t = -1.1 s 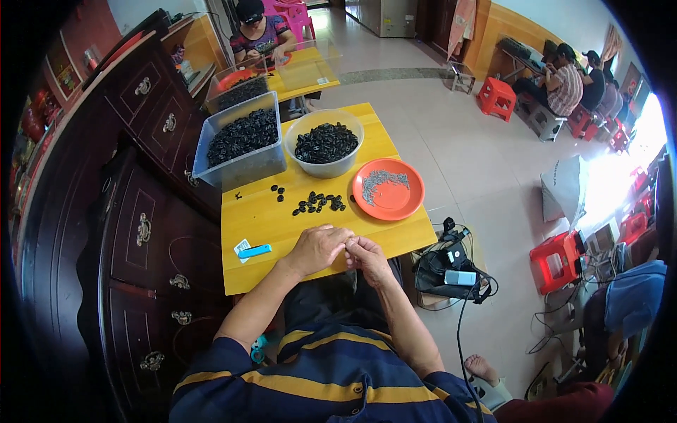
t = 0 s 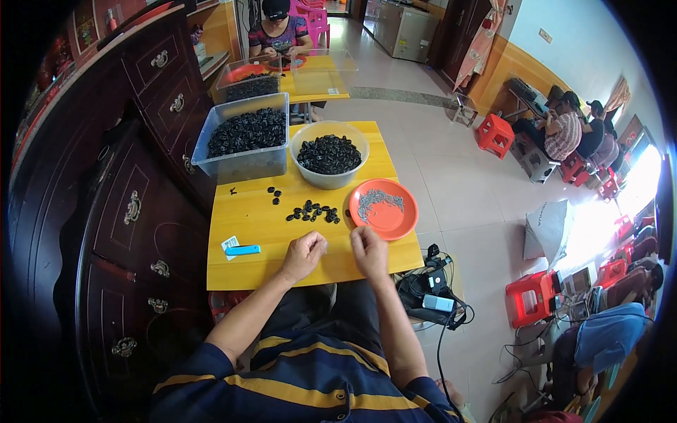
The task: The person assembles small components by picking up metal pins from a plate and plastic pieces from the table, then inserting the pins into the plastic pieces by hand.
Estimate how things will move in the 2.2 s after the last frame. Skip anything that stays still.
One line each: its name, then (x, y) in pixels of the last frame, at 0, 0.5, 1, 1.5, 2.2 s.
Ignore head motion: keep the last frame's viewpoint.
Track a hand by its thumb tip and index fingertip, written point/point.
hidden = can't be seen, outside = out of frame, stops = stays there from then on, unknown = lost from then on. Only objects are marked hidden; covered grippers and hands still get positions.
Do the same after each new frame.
left hand: (325, 243)/(322, 248) (317, 254)/(315, 256) (322, 259)/(320, 259) (324, 253)/(324, 253) (323, 247)/(326, 247)
right hand: (354, 234)/(356, 236) (377, 221)/(381, 219) (330, 245)/(334, 246) (334, 247)/(333, 252) (335, 248)/(335, 244)

